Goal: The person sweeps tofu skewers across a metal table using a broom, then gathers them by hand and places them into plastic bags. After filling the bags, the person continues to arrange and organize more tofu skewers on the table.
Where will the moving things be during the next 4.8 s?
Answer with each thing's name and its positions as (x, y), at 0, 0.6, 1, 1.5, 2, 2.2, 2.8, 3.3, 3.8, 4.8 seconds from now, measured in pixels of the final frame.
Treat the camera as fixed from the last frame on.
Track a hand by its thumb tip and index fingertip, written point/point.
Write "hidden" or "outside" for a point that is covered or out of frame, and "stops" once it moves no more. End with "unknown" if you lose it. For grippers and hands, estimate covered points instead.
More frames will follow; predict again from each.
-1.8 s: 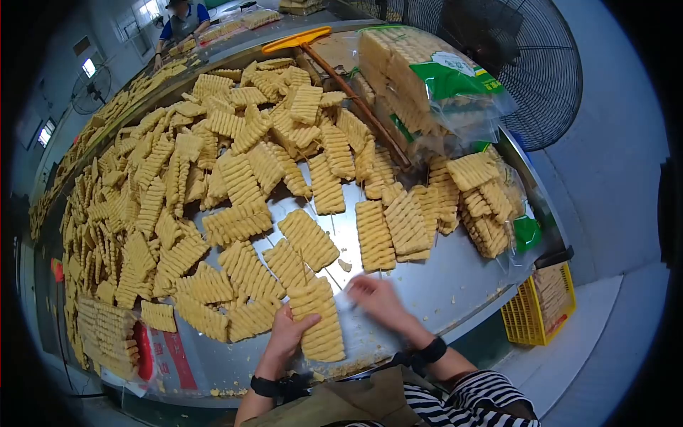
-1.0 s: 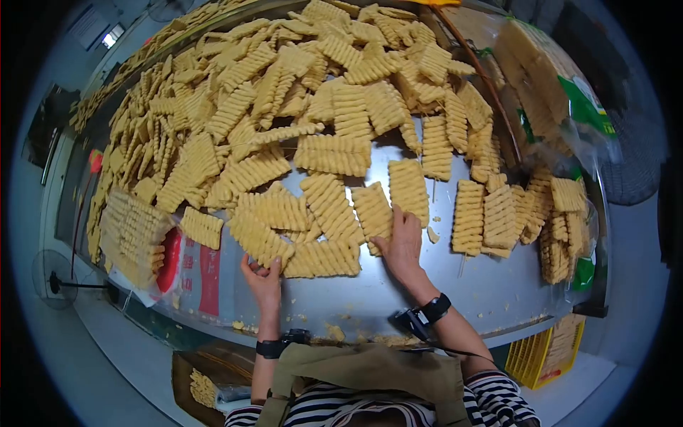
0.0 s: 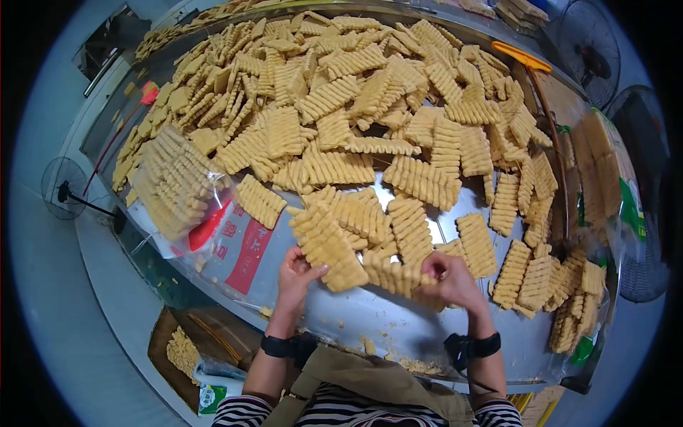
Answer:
ridged tofu skewer: (397, 278) (381, 306) hidden hidden hidden hidden hidden hidden hidden hidden
ridged tofu skewer: (328, 246) (322, 257) (333, 129) (338, 121) stops
ridged tofu skewer: (361, 217) (392, 256) (471, 153) (450, 158) (423, 156) stops
ridged tofu skewer: (259, 201) (259, 201) (259, 201) (262, 199) (303, 234) (311, 246) (330, 277) (319, 213) (357, 235) (373, 322)
ridged tofu skewer: (411, 230) (411, 230) (411, 230) (411, 230) (397, 221) (408, 194) (427, 257) (451, 269) (470, 277) (457, 339)
ridged tofu skewer: hidden hidden (369, 275) (369, 275) (369, 275) (369, 275) (369, 275) (362, 195) (314, 164) (314, 164)
left hand: (326, 265)/(310, 249) (322, 268)/(309, 236) (267, 170)/(250, 159) (263, 205)/(253, 203) (294, 232)/(286, 219) (302, 244)/(296, 230) (323, 266)/(314, 261) (317, 210)/(305, 199) (338, 220)/(340, 211) (384, 341)/(391, 334)
right hand: (416, 291)/(424, 273) (391, 269)/(406, 244) (480, 150)/(485, 143) (488, 165)/(473, 162) (405, 213)/(409, 218) (421, 203)/(415, 206) (430, 280)/(429, 265) (450, 298)/(454, 279) (480, 305)/(481, 275) (455, 341)/(464, 330)

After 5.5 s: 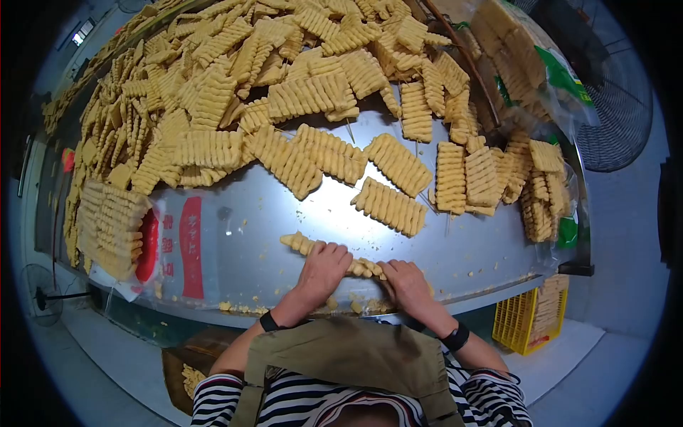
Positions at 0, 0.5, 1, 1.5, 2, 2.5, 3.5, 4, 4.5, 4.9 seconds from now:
bundle of tofu skewers: hidden hidden (352, 271) (355, 263) (371, 267) (400, 269) (409, 269) (413, 275) (417, 265) (417, 263)
ridged tofu skewer: (329, 254) (315, 263) (310, 267) (314, 266) hidden hidden hidden hidden hidden hidden
ridged tofu skewer: (398, 164) (395, 158) (326, 253) (320, 252) hidden hidden hidden hidden hidden hidden
ridged tofu skewer: (390, 207) (390, 207) (390, 207) (398, 255) (402, 273) (435, 275) hidden hidden hidden hidden
ridged tofu skewer: (400, 278) (392, 281) (392, 281) (388, 271) hidden hidden hidden hidden hidden hidden
ridged tofu skewer: (481, 177) (481, 177) (481, 177) (481, 177) (481, 177) (482, 174) (485, 137) (400, 259) (398, 248) hidden
ridged tofu skewer: (450, 178) (450, 178) (450, 178) (450, 178) (450, 178) (450, 178) (450, 178) (450, 178) (438, 171) (433, 174)
ridged tofu skewer: hidden hidden hidden hidden hidden hidden (503, 180) (503, 180) (478, 189) (470, 193)
ridged tofu skewer: hidden hidden hidden hidden hidden hidden hidden (510, 169) (498, 172) (481, 179)
left hand: (348, 270)/(349, 259) (342, 276)/(345, 272) (350, 282)/(349, 275) (344, 273)/(343, 268) (354, 271)/(359, 265) (383, 277)/(394, 266) (393, 279)/(404, 266) (401, 280)/(406, 271) (405, 273)/(412, 264) (404, 272)/(412, 265)
right hand: (382, 281)/(381, 268) (410, 179)/(423, 157) (365, 265)/(361, 245) (401, 276)/(395, 247) (395, 286)/(400, 268) (482, 177)/(494, 177) (510, 165)/(512, 153) (435, 266)/(428, 248) (470, 185)/(486, 175) (456, 191)/(471, 181)

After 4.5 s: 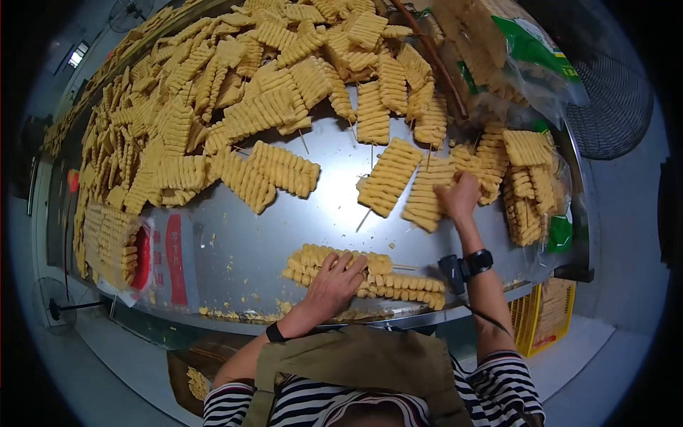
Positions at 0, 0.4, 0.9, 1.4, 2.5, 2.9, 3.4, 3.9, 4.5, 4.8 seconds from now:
bundle of tofu skewers: (363, 278) (363, 276) (360, 271) (365, 274) (372, 283) (377, 281) (382, 281) (377, 281) (365, 273) (369, 268)
ridged tofu skewer: (390, 176) (372, 184) stops
ridged tofu skewer: (429, 194) (412, 201) (412, 201) (412, 201) (353, 254) (359, 255) hidden hidden hidden hidden
ridged tofu skewer: (461, 171) (443, 181) (402, 233) (404, 263) hidden hidden hidden hidden hidden hidden
ridged tofu skewer: (491, 162) (491, 162) (491, 162) (491, 162) (491, 162) (491, 162) (489, 149) (476, 145) (411, 249) (414, 251)
left hand: (351, 286)/(357, 277) (350, 285)/(356, 278) (349, 280)/(353, 271) (349, 286)/(355, 276) (363, 294)/(370, 282) (361, 298)/(371, 280) (361, 295)/(372, 278) (355, 297)/(368, 279) (346, 289)/(357, 270) (350, 289)/(360, 268)
right hand: (436, 187)/(455, 174) (421, 194)/(439, 182) (397, 237)/(397, 221) (385, 255)/(393, 261) (383, 267)/(377, 249) (423, 236)/(419, 230) (491, 181)/(480, 157) (488, 172)/(479, 154) (395, 251)/(398, 244) (390, 254)/(390, 243)

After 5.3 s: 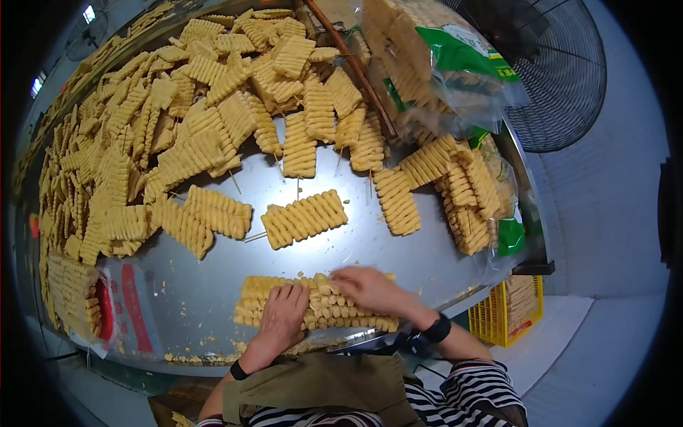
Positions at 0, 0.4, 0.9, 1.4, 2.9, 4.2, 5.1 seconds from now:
bundle of tofu skewers: (317, 303) (315, 302) (314, 311) (313, 318) (330, 318) (327, 308) (344, 300)
ridged tofu skewer: (396, 201) (396, 201) (348, 236) (292, 275) (310, 314) hidden hidden
ridged tofu skewer: (429, 162) (429, 159) (429, 206) (429, 206) (355, 289) (375, 275) hidden
left hand: (300, 321)/(306, 289) (299, 322)/(307, 292) (297, 330)/(305, 302) (303, 327)/(308, 306) (309, 340)/(311, 306) (311, 327)/(321, 301) (317, 322)/(328, 299)
right hand: (349, 276)/(344, 261) (415, 191)/(424, 171) (385, 233)/(384, 206) (333, 279)/(332, 263) outside (339, 283)/(344, 276) (350, 312)/(335, 278)

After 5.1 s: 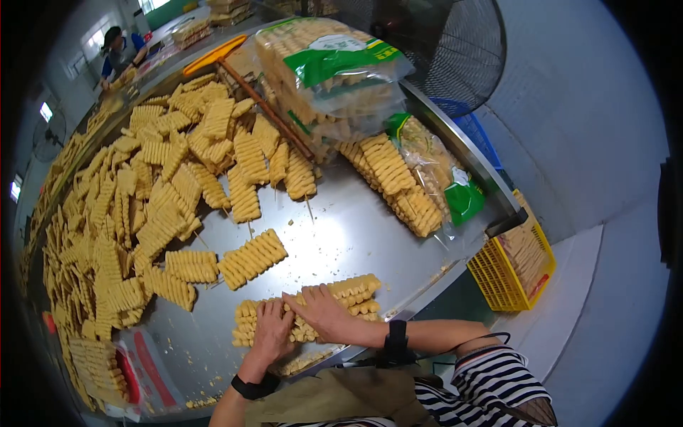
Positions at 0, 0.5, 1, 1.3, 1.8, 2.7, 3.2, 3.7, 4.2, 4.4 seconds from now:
clear and green plastic bag of tofu skewers: (435, 171) (435, 171) (435, 171) (435, 171) (435, 171) (435, 162) (508, 224) (281, 366) (172, 376) (175, 380)
bundle of tofu skewers: (307, 312) (335, 295) (432, 259) (491, 241) (497, 230) (514, 268) (499, 312) (389, 330) (258, 325) (286, 326)
small stack of tofu skewers: (393, 187) (393, 187) (393, 187) (395, 183) (379, 199) (349, 215) stops
left hand: (291, 338)/(292, 314) (314, 315)/(322, 292) (390, 243)/(383, 211) (420, 193)/(415, 178) (414, 219)/(401, 205) (456, 172)/(458, 169) (531, 146)/(528, 150) outside/(116, 404) (204, 382)/(195, 377) (229, 399)/(198, 392)
right hand: (317, 321)/(289, 293) (338, 309)/(323, 275) (434, 289)/(443, 245) (490, 286)/(507, 253) (493, 274)/(507, 244) (505, 288)/(514, 264) (496, 295)/(500, 269) (365, 344)/(346, 302) (274, 348)/(261, 314) (310, 354)/(291, 316)

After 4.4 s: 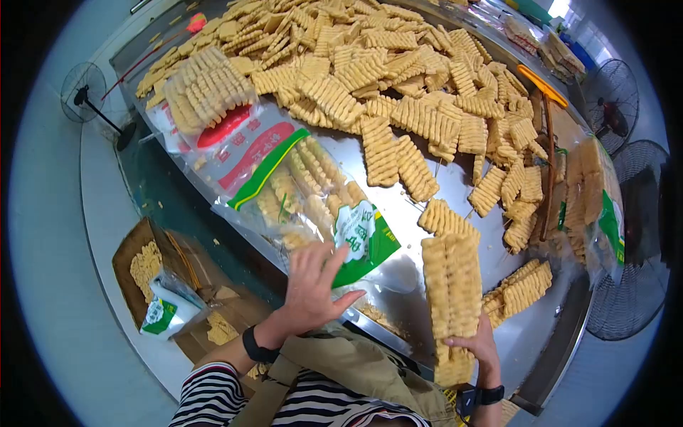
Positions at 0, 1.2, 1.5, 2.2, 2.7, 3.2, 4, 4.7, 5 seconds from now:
clear and green plastic bag of tofu skewers: (315, 208) (321, 206) (332, 200) (330, 206) (307, 202) (302, 203) (311, 188) (326, 195) (329, 200)
bundle of tofu skewers: (452, 304) (349, 243) (326, 213) (328, 226) (294, 228) (284, 212) (279, 195) (291, 208) (291, 208)
left hand: (358, 292)/(345, 254) (385, 313)/(392, 283) (401, 307)/(408, 275) (264, 198)/(286, 190) (359, 304)/(331, 256) (369, 303)/(356, 302) (362, 297)/(347, 295) (342, 249)/(333, 262) (359, 288)/(348, 283)
right hand: (444, 338)/(457, 301) (375, 277)/(385, 241) (380, 245)/(380, 226) (373, 237)/(368, 225) (330, 248)/(324, 232) (325, 251)/(330, 217) (292, 229)/(301, 187) (397, 243)/(420, 221) (387, 234)/(399, 222)

